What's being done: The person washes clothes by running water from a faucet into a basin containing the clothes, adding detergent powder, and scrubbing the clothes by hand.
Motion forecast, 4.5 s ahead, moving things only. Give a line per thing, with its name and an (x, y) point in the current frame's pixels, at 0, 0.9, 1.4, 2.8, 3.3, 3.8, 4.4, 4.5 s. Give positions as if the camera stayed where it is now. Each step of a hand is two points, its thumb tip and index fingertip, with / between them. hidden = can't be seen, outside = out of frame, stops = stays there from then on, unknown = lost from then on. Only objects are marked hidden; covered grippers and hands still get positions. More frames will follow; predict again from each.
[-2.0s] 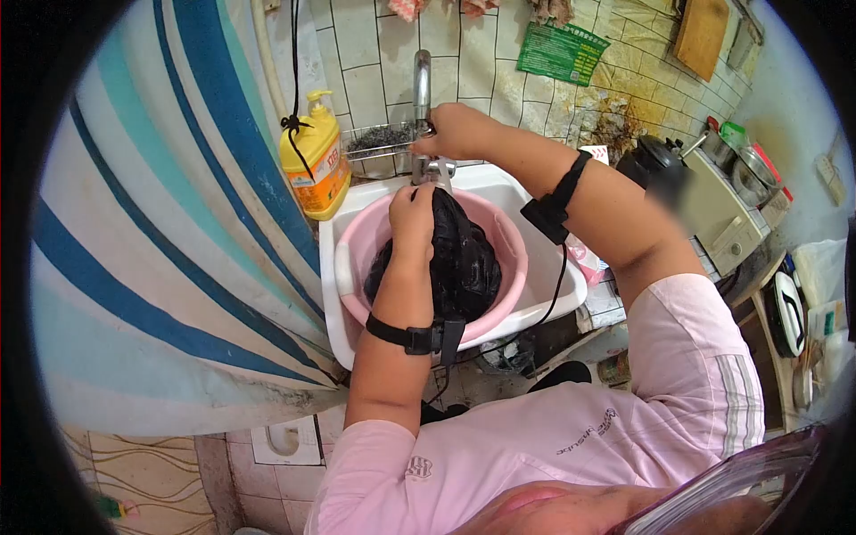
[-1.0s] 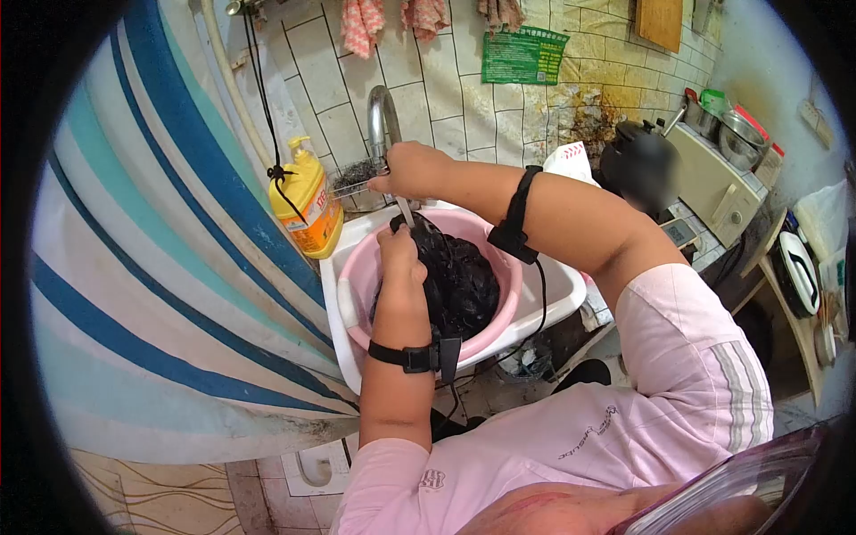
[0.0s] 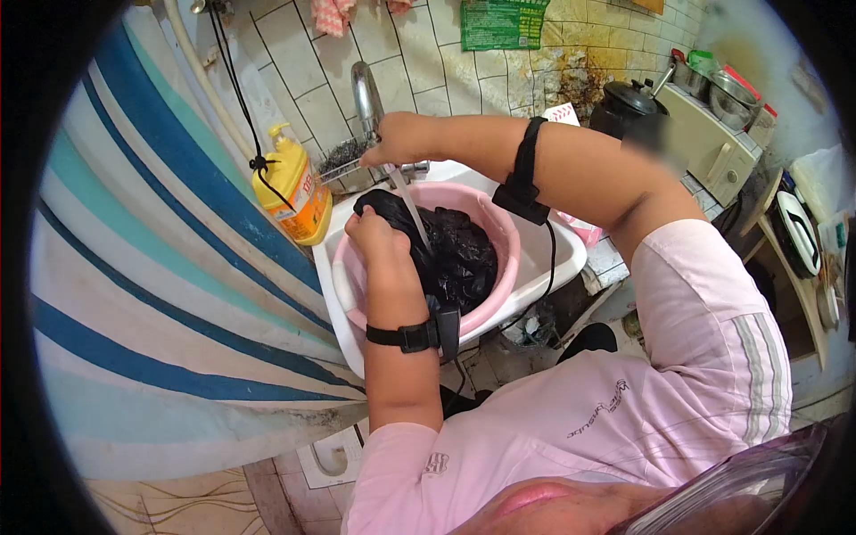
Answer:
black garment: (445, 249) (452, 270) (451, 264) (446, 254) (441, 254) (450, 257) stops
left hand: (367, 201)/(363, 200) (469, 209)/(469, 200) (461, 204)/(460, 197) (376, 196)/(375, 191) (386, 192)/(381, 189) (432, 195)/(433, 188) (443, 202)/(443, 191) (442, 200)/(440, 190)
right hand: (364, 166)/(394, 153) (337, 162)/(366, 161) (345, 159)/(373, 149) (369, 154)/(399, 157) (380, 159)/(411, 146) (356, 156)/(380, 156) (338, 156)/(369, 168) (340, 155)/(370, 166)

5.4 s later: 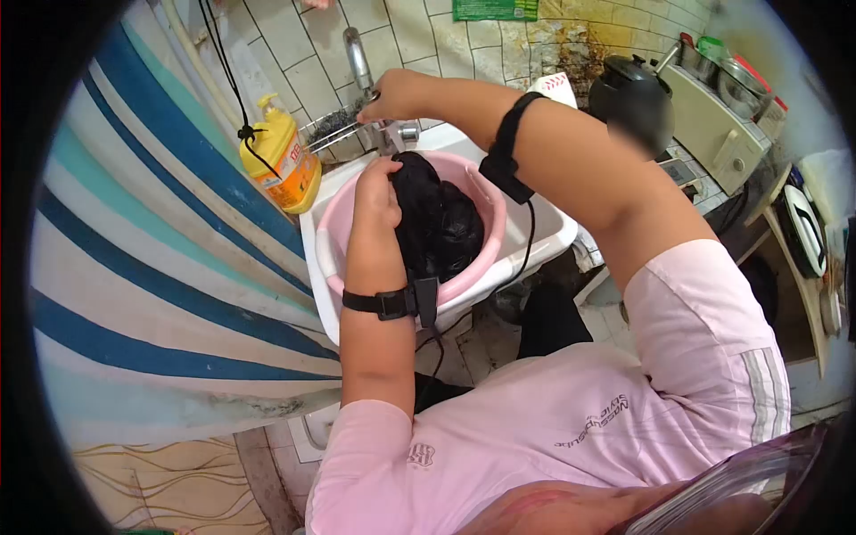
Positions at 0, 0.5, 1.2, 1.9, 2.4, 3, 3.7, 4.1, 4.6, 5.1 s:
black garment: (432, 218) (431, 217) (447, 218) (441, 220) (437, 219) (436, 218) (436, 218) (436, 214) (438, 219) (448, 228)
white and pink detergent bag: (552, 94) (552, 94) (552, 94) (559, 146) (552, 154) (556, 149) (561, 142) stops
left hand: (396, 160)/(393, 153) (388, 161)/(388, 158) (423, 160)/(421, 152) (409, 154)/(411, 158) (392, 149)/(399, 149) (398, 161)/(389, 144) (392, 159)/(392, 149) (380, 150)/(386, 153) (381, 150)/(403, 151) (409, 150)/(427, 157)
right hand: (361, 120)/(387, 111) (429, 125)/(431, 128) (439, 105)/(431, 101) (603, 155)/(598, 154) (551, 181)/(542, 179) (576, 149)/(572, 147) (402, 139)/(397, 136) (406, 161)/(403, 163) (411, 166)/(408, 155) (409, 156)/(415, 153)

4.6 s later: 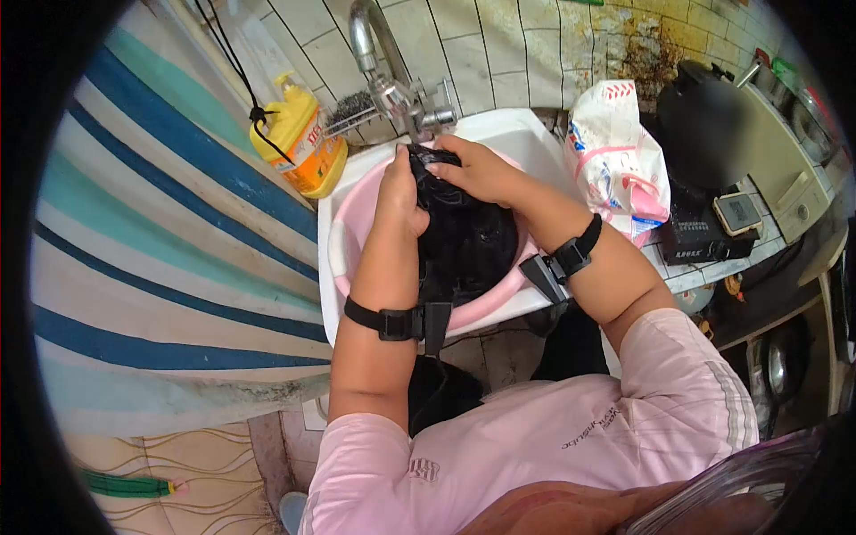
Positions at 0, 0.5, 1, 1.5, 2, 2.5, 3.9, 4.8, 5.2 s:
black garment: (461, 231) (472, 242) (470, 237) (474, 235) (463, 224) (444, 229) (466, 234) (470, 216) (472, 206)
pink plastic basin: (433, 247) (433, 247) (433, 247) (433, 247) (437, 236) (417, 242) (420, 235) stops
left hand: (402, 142)/(429, 145) (435, 146)/(458, 154) (428, 149)/(454, 159) (456, 143)/(477, 153) (417, 146)/(433, 147) (407, 144)/(416, 149) (437, 135)/(459, 135) (451, 129)/(473, 141) (480, 139)/(488, 142)
right hand: (433, 167)/(433, 151) (433, 154)/(442, 149) (445, 153)/(448, 151) (449, 133)/(454, 148) (480, 160)/(495, 156) (487, 193)/(498, 207) (449, 138)/(463, 141) (469, 130)/(473, 146) (482, 124)/(480, 106)

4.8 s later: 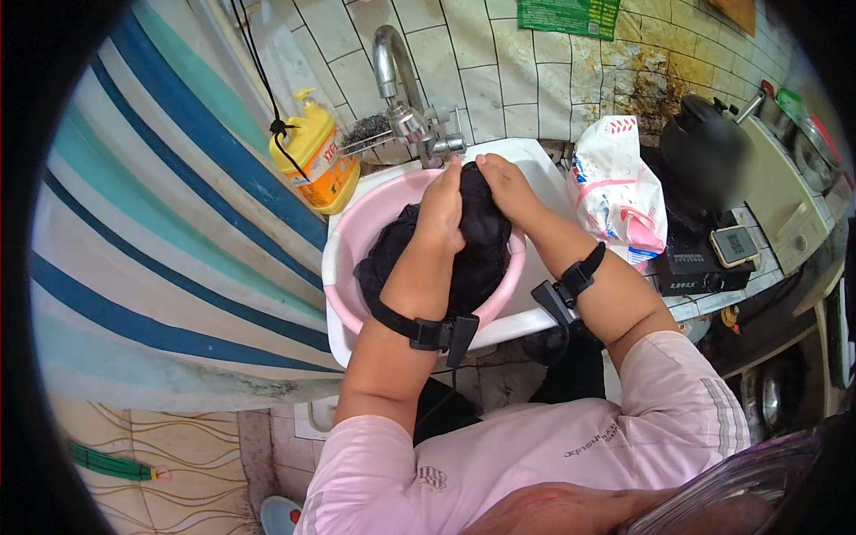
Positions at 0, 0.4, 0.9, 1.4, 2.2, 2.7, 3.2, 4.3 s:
black garment: (473, 241) (475, 231) (431, 235) (463, 260) (398, 245) (394, 272) (437, 278) (471, 240)
left hand: (460, 157)/(480, 170) (487, 169)/(494, 172) (343, 174)/(318, 181) (481, 234)/(472, 205) (296, 140)/(306, 143) (375, 174)/(365, 159) (478, 236)/(476, 216) (467, 179)/(473, 175)
right hand: (477, 159)/(480, 174) (490, 154)/(489, 137) (491, 167)/(482, 158) (477, 187)/(465, 180) (492, 171)/(484, 169) (490, 174)/(484, 171) (491, 172)/(484, 171) (474, 172)/(475, 169)

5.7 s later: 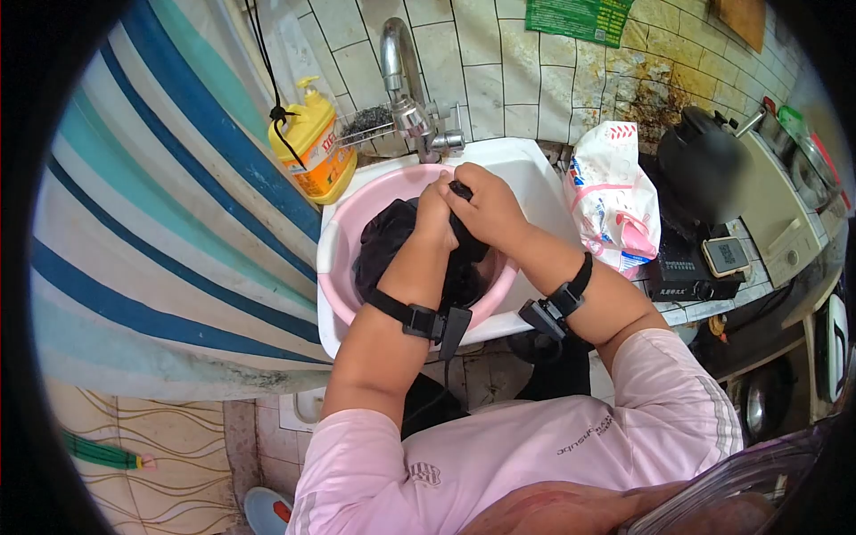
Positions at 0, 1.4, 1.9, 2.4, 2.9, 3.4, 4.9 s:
black garment: (455, 254) (460, 238) (464, 255) (465, 253) (484, 233) (466, 235) (444, 221)
left hand: (443, 169)/(465, 171) (434, 149)/(455, 158) (454, 166)/(473, 170) (442, 167)/(460, 170) (501, 166)/(515, 182) (449, 146)/(467, 152) (372, 144)/(402, 135)
right hand: (450, 181)/(458, 173) (460, 183)/(461, 164) (453, 179)/(464, 180) (463, 183)/(466, 169) (495, 140)/(496, 143) (473, 159)/(484, 143) (462, 217)/(452, 173)

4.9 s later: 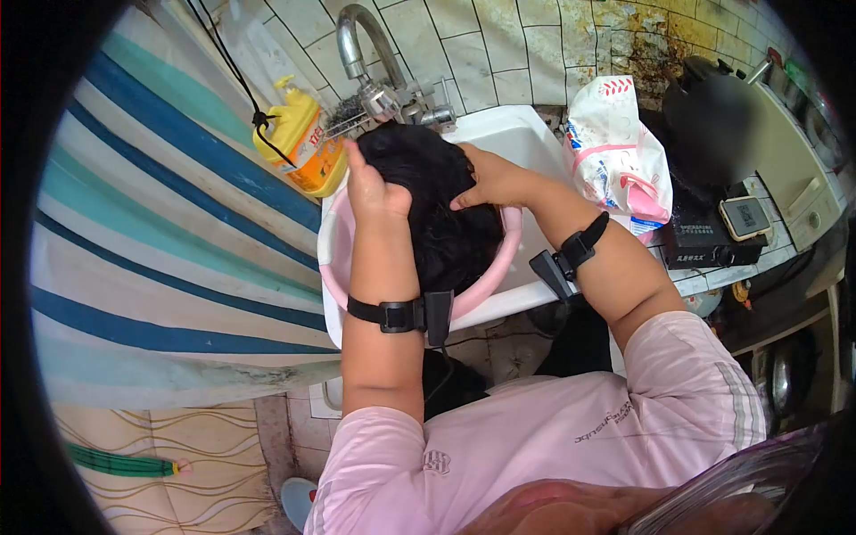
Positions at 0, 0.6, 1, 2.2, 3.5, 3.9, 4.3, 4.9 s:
black garment: (435, 201) (445, 208) (454, 204) (424, 200) (395, 211) (381, 227) (406, 222) (394, 246)
left hand: (349, 133)/(380, 120) (402, 138)/(394, 130) (421, 126)/(439, 133) (373, 128)/(378, 122) (245, 80)/(251, 86) (282, 80)/(290, 84) (319, 126)/(311, 123) (319, 180)/(329, 181)
right hand: (453, 195)/(439, 151) (482, 116)/(490, 103) (447, 150)/(443, 119) (457, 191)/(456, 176) (434, 104)/(441, 109) (409, 243)/(413, 206) (444, 185)/(441, 164) (453, 241)/(438, 207)

